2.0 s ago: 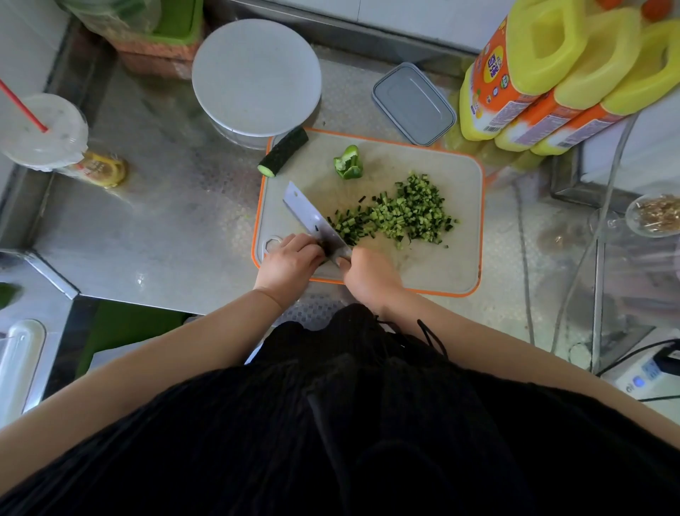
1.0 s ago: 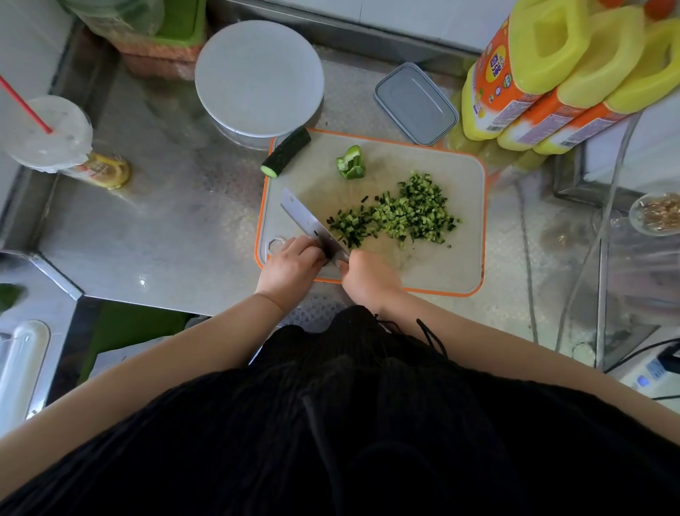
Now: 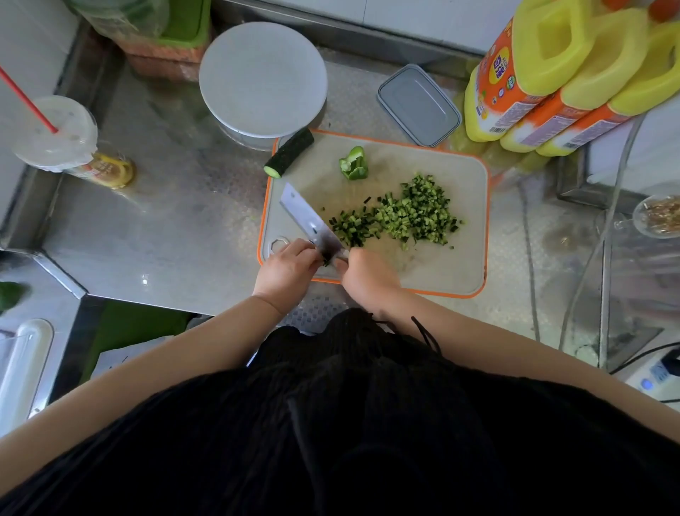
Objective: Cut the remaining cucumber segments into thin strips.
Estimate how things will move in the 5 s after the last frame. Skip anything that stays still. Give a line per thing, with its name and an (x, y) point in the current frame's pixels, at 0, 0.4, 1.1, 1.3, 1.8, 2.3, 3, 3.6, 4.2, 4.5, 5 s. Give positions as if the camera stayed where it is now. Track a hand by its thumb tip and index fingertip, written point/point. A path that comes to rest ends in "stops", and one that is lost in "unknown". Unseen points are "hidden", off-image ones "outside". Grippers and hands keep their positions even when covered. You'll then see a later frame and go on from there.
steel kitchen cleaver: (312, 221) (312, 227) (329, 215) (312, 225) (306, 233) (354, 215) (394, 201) (404, 202) (361, 226) (326, 253) (405, 222)
pile of diced cucumber: (409, 214) (409, 214) (409, 214) (409, 214) (409, 214) (409, 214) (409, 214) (409, 214) (417, 214) (417, 216) (435, 212)
left hand: (318, 258)/(316, 261) (317, 259)/(314, 260) (311, 263)/(313, 261) (307, 263)/(308, 264) (307, 265)/(311, 264) (315, 249)/(322, 247) (336, 241)/(364, 211) (359, 215)/(354, 216) (289, 206)/(300, 173) (282, 200)/(280, 168) (311, 212)/(317, 190)
right hand: (339, 261)/(348, 267) (341, 260)/(349, 274) (346, 252)/(353, 266) (336, 259)/(346, 272) (339, 269)/(340, 275) (366, 246)/(374, 268) (389, 241)/(397, 267) (408, 244)/(417, 266) (387, 248)/(406, 270) (351, 261)/(369, 279) (420, 252)/(424, 275)

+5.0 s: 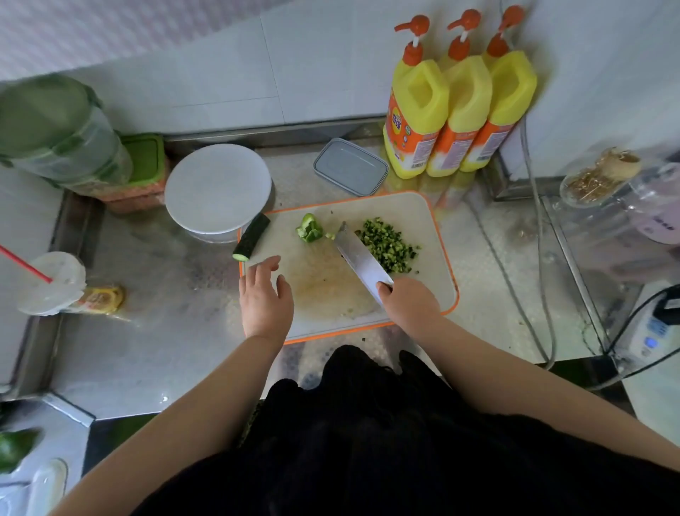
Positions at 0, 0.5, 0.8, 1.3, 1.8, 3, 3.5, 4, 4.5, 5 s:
steel kitchen cleaver: (363, 263) (355, 277) (363, 261) (348, 267) (421, 282) (395, 239) (345, 246) (335, 253) (327, 273) (328, 267)
dark green cucumber segment: (251, 237) (251, 237) (251, 237) (251, 237) (251, 237) (251, 237) (254, 231) (286, 268) (320, 292) (321, 289)
left hand: (278, 279)/(278, 259) (304, 271)/(310, 260) (299, 254)/(293, 231) (415, 287)/(423, 264) (389, 258)/(396, 236) (332, 243)/(348, 225) (252, 242)/(238, 235) (293, 272)/(287, 278) (312, 292)/(306, 293) (321, 286)/(312, 290)
right hand: (386, 284)/(395, 303) (383, 291)/(402, 305) (391, 274)/(414, 280) (406, 292)/(424, 279) (436, 308)/(463, 303) (423, 277)/(437, 273) (369, 276)/(380, 276) (362, 281)/(372, 293) (351, 298)/(357, 306) (351, 290)/(358, 301)

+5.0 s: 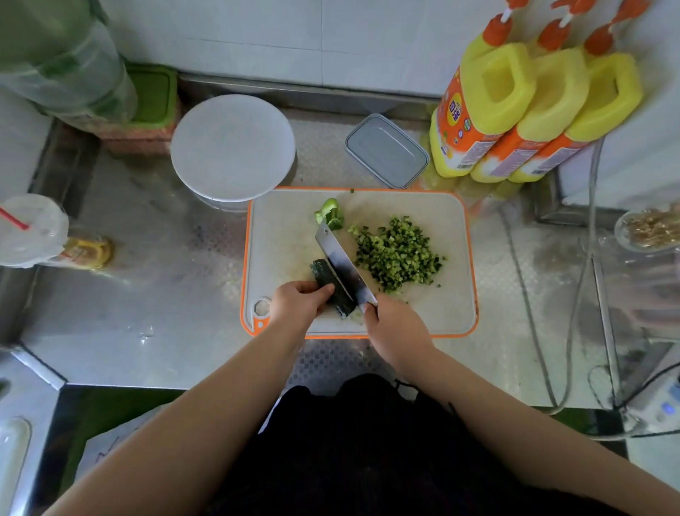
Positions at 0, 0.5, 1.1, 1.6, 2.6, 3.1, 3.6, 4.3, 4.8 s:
steel kitchen cleaver: (346, 267) (345, 271) (344, 271) (340, 267) (339, 271) (336, 269) (333, 271) (341, 272) (339, 275)
right hand: (368, 299)/(372, 310) (368, 301)/(375, 310) (366, 301)/(375, 311) (360, 305)/(367, 304) (366, 311)/(371, 320) (366, 313)/(368, 314) (360, 321)/(363, 313) (370, 314)/(372, 322) (370, 321)/(370, 319)

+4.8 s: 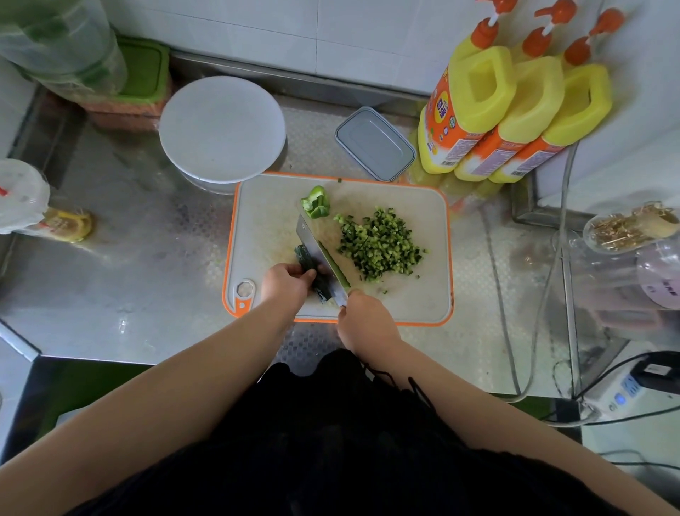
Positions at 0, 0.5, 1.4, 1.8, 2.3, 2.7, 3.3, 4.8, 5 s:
steel kitchen cleaver: (322, 260) (311, 247) (312, 254) (317, 263) (321, 254) (323, 256) (321, 257) (316, 261) (317, 261)
right hand: (349, 305)/(349, 304) (338, 298)/(340, 298) (338, 306)/(340, 300) (342, 307)/(340, 291) (341, 297)/(344, 306) (345, 301)/(352, 316) (340, 305)/(344, 311) (339, 308)/(338, 291) (336, 306)/(338, 294)

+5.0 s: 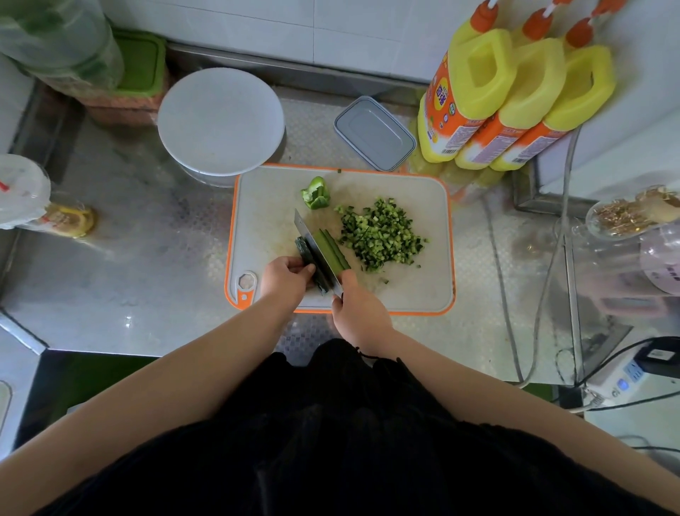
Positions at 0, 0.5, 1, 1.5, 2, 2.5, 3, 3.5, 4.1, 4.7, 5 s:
right hand: (337, 296)/(339, 284) (342, 290)/(344, 282) (341, 291)/(353, 308) (338, 292)/(345, 305) (331, 287)/(338, 296) (340, 300)/(343, 297) (344, 305)/(348, 296) (339, 292)/(344, 282) (329, 298)/(338, 289) (339, 291)/(349, 309) (345, 291)/(354, 312)

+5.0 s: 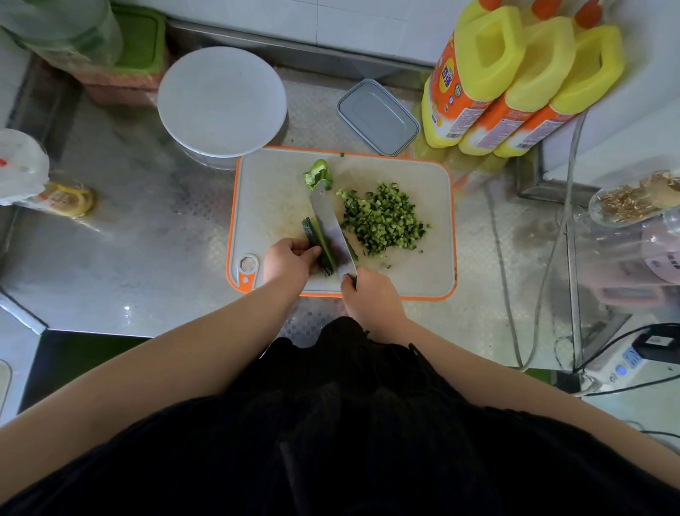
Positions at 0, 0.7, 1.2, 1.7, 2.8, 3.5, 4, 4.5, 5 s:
steel kitchen cleaver: (333, 229) (331, 236) (329, 236) (324, 232) (316, 224) (315, 223) (314, 228) (313, 230) (314, 224)
left hand: (316, 247)/(309, 246) (315, 247)/(310, 245) (312, 247)/(309, 245) (312, 247)/(307, 242) (311, 248)/(300, 222) stops
right hand: (348, 274)/(357, 294) (345, 281)/(355, 295) (343, 279)/(352, 293) (338, 276)/(344, 290) (331, 272)/(337, 279) (338, 278)/(341, 274) (337, 279)/(340, 274) (341, 282)/(340, 279) (340, 280)/(340, 261)

